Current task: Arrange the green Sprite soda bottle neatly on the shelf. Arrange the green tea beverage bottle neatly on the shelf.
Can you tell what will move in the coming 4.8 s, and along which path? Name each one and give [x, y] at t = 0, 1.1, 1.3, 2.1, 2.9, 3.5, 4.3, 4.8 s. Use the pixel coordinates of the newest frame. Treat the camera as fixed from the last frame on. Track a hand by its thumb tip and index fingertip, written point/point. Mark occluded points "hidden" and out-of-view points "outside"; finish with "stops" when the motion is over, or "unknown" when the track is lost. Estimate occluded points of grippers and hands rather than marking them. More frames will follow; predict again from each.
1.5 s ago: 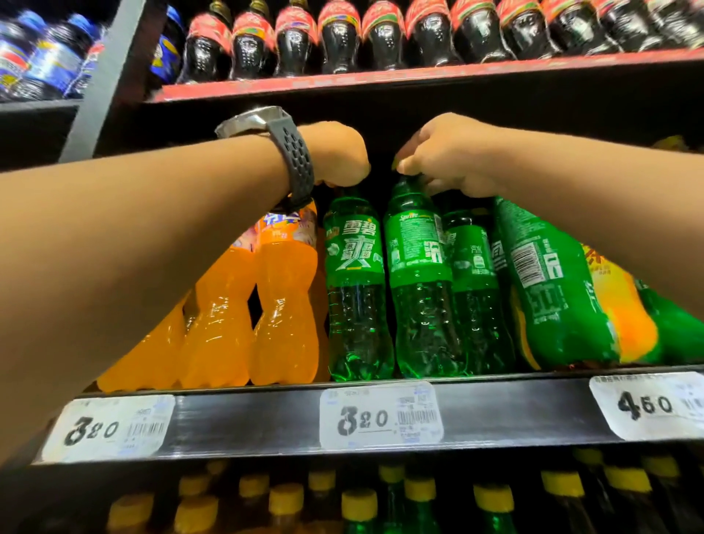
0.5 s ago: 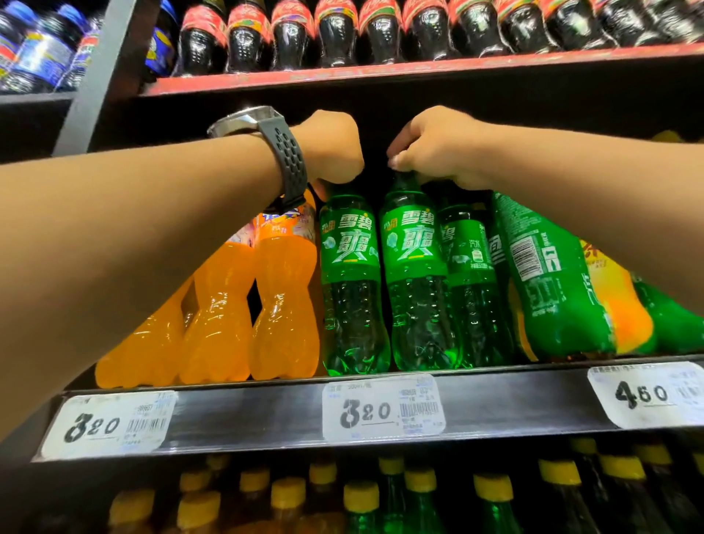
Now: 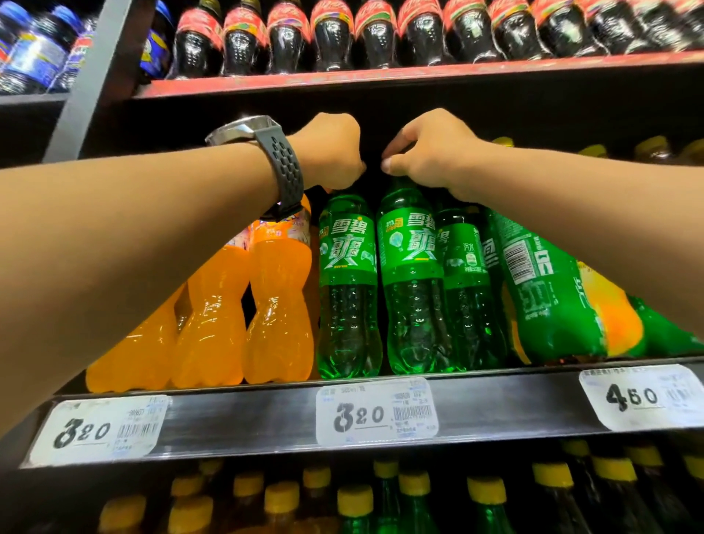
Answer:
green Sprite bottle: [468, 283] [468, 283] [468, 283] [477, 282] [483, 273] [477, 275] [472, 276] [480, 276]
green and yellow Sprite tea bottle: [539, 275] [539, 275] [539, 275] [554, 261] [550, 260] [550, 259] [548, 260] [547, 265]
left hand: [365, 165]/[351, 165] [406, 143]/[397, 150] [438, 160]/[419, 167] [451, 179]/[444, 192] [471, 155]/[439, 163] [475, 148]/[458, 166] [455, 156]/[437, 169] [454, 160]/[440, 173]
right hand: [379, 164]/[379, 159] [424, 108]/[425, 113] [465, 130]/[478, 131] [485, 152]/[494, 161] [483, 150]/[492, 158] [511, 136]/[510, 153] [501, 139]/[498, 152] [483, 146]/[490, 148]

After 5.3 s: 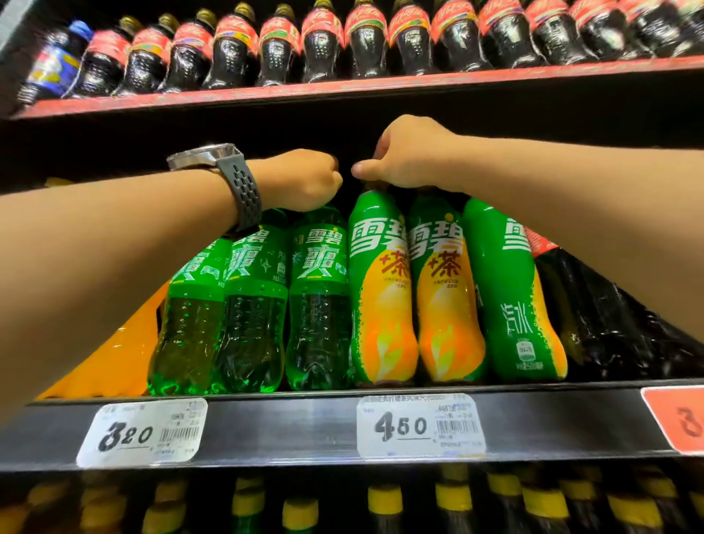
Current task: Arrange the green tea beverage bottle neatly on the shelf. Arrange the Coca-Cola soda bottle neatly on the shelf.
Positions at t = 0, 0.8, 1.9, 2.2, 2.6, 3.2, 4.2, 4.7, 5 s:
green and yellow Sprite tea bottle: [382, 284] [390, 309] stops
green and yellow Sprite tea bottle: [443, 284] [443, 284] [443, 286] [443, 285] [444, 286] [455, 303] stops
green and yellow Sprite tea bottle: [512, 284] [510, 280] [510, 282] [513, 281] [513, 282] [532, 292] stops
Coca-Cola bottle: [577, 297] [577, 297] [577, 297] [577, 297] [577, 297] [577, 297] [569, 276] [576, 276] [583, 275]
Coca-Cola bottle: hidden [653, 275] [653, 275] [653, 275] [653, 275] [653, 275] [618, 276] [608, 274] [601, 273]
left hand: [336, 174]/[330, 185] [405, 119]/[379, 142] [438, 163]/[417, 174] [438, 163]/[417, 171] [435, 167]/[418, 175] [517, 139]/[489, 147] [556, 155]/[517, 164] [546, 156]/[526, 161] [555, 157]/[527, 163]
right hand: [346, 167]/[377, 165] [452, 172]/[489, 180] [458, 175]/[478, 160] [450, 173]/[484, 157] [466, 174]/[482, 157] [576, 120]/[560, 123] [570, 158]/[573, 148] [576, 154]/[575, 154] [575, 151]/[573, 155]

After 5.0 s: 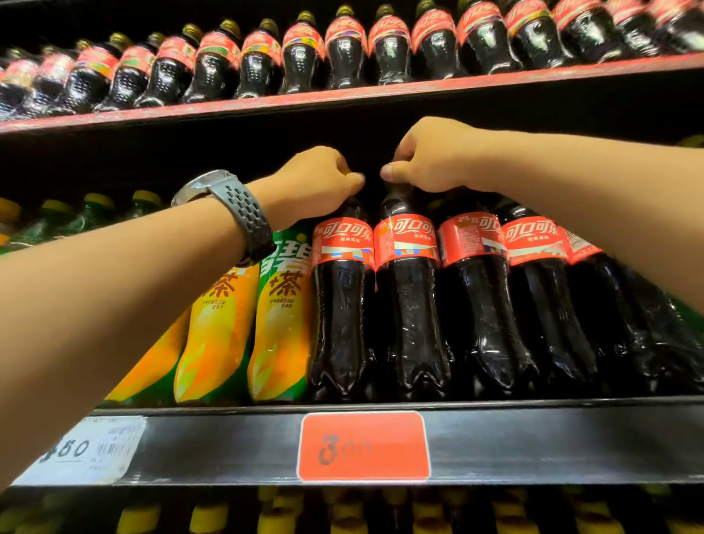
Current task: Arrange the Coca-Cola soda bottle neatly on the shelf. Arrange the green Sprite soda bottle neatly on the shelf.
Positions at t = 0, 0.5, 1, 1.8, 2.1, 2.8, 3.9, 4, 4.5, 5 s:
Coca-Cola bottle: [409, 291] [407, 291] [404, 293] [416, 293] [435, 320] [435, 320] [435, 320] hidden hidden hidden
Coca-Cola bottle: [548, 292] [548, 292] [548, 292] [548, 292] [548, 292] [551, 291] [572, 299] stops
Coca-Cola bottle: [621, 303] [621, 303] [621, 303] [621, 303] [621, 303] [673, 281] [676, 294] stops
left hand: [365, 175]/[352, 180] [403, 158]/[376, 170] [415, 180]/[392, 194] [411, 179]/[396, 193] [494, 142]/[470, 152] [525, 169]/[498, 176] [601, 129]/[552, 153] [630, 133]/[573, 163] [645, 166]/[616, 170] [646, 165]/[612, 170]
right hand: [376, 169]/[393, 173] [425, 163]/[435, 163] [431, 177]/[456, 180] [433, 169]/[451, 167] [511, 136]/[511, 137] [539, 165]/[560, 164] [655, 116]/[640, 119] [672, 126]/[660, 124] [678, 143]/[673, 144] [672, 145]/[674, 139]

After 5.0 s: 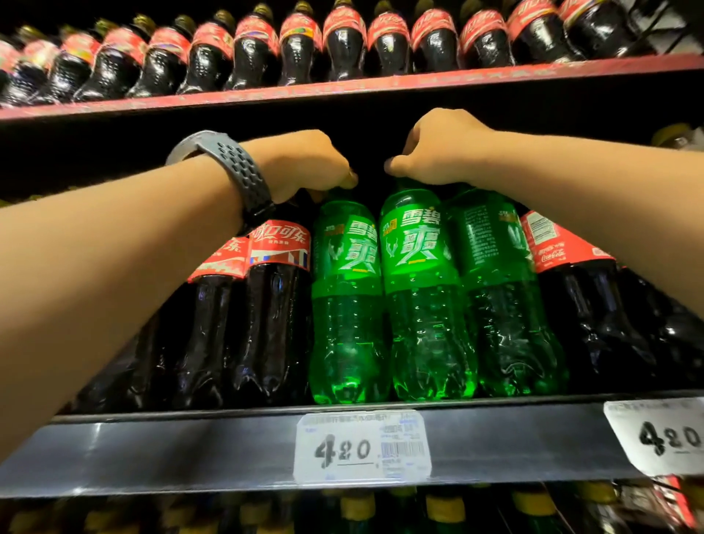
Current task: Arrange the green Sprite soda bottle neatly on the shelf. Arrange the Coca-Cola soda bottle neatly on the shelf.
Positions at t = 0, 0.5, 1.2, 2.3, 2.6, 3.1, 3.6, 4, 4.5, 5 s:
large green Sprite bottle: [424, 291] [427, 290] [421, 289] [425, 291] [440, 315] stops
large Coca-Cola bottle: [583, 288] [583, 288] [583, 288] [583, 288] [583, 288] [583, 288] [563, 279] [556, 277] [541, 279] [530, 282]
large Coca-Cola bottle: [665, 325] [665, 325] [665, 325] [665, 325] [665, 325] [665, 325] [645, 275] [635, 275] [617, 272] [604, 276]
left hand: [361, 182]/[346, 185] [364, 183]/[352, 183] [392, 145]/[376, 150] [422, 166]/[417, 153] [450, 148]/[445, 145] [570, 138]/[509, 156] [539, 164]/[519, 172] [551, 159]/[526, 167] [539, 160]/[523, 167] [637, 134]/[572, 147]
right hand: [382, 163]/[407, 156] [389, 162]/[408, 164] [476, 159]/[470, 166] [446, 162]/[463, 152] [478, 139]/[485, 146] [599, 145]/[603, 143] [586, 152]/[589, 147] [574, 153]/[601, 142] [576, 144]/[592, 139] [628, 152]/[639, 145]

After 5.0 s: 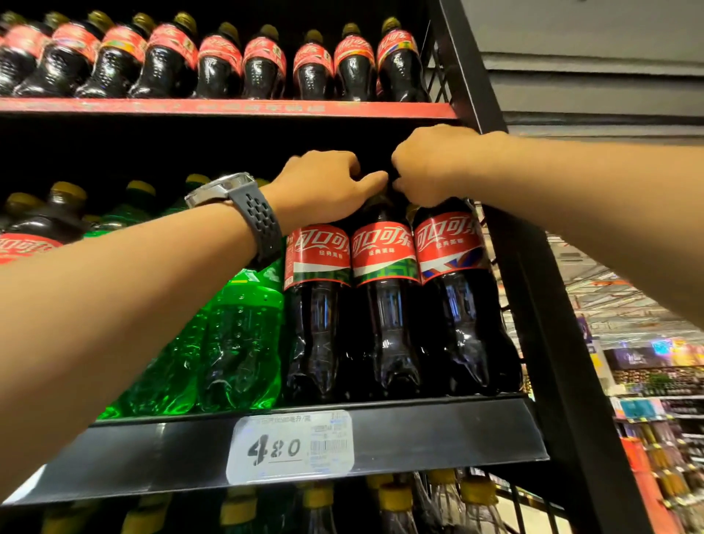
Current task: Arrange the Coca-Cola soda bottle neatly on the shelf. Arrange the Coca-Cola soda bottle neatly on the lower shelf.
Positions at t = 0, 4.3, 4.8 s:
left hand: [388, 171]/[360, 177] outside [352, 485]/[313, 454]
right hand: [400, 185]/[411, 179] outside [398, 527]/[408, 519]

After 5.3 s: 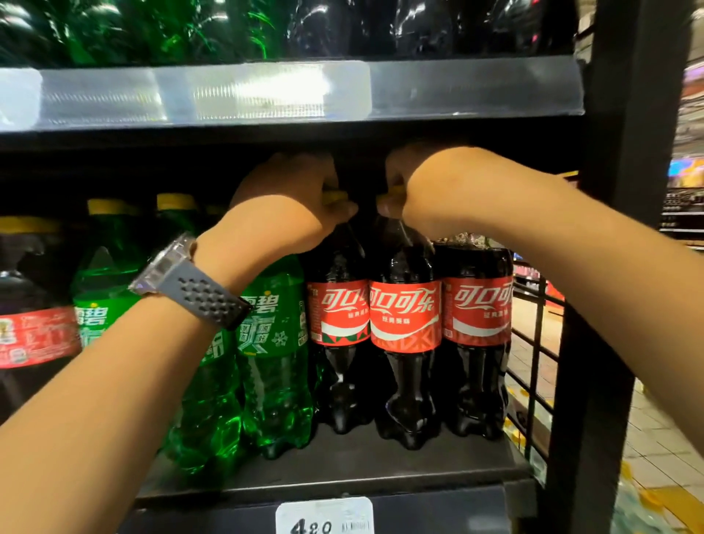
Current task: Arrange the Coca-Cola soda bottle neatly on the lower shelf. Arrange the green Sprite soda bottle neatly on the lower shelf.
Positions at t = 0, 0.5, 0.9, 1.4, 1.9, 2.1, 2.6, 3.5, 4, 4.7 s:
yellow-capped green Sprite bottle: [273, 328] [273, 328] [273, 328] [273, 328] [266, 326] [267, 326] [266, 328] [259, 324] stops
yellow-capped green Sprite bottle: [204, 369] [204, 369] [204, 369] [204, 369] [130, 344] [142, 343] [143, 343] [139, 334] [142, 335] [123, 334]
left hand: [358, 207]/[337, 193] [348, 200]/[343, 195] [349, 194]/[341, 186] [176, 177]/[183, 144] [186, 206]/[192, 189] [194, 203]/[198, 191] [191, 207]/[208, 193] [204, 210]/[199, 187] [194, 210]/[207, 195] [114, 204]/[138, 194]
right hand: [381, 202]/[393, 187] [393, 197]/[397, 193] [396, 203]/[404, 194] [231, 184]/[247, 141] [231, 211]/[246, 191] [230, 208]/[247, 196] [231, 212]/[249, 202] [232, 209]/[251, 199] [236, 207]/[262, 203] [151, 212]/[168, 194]

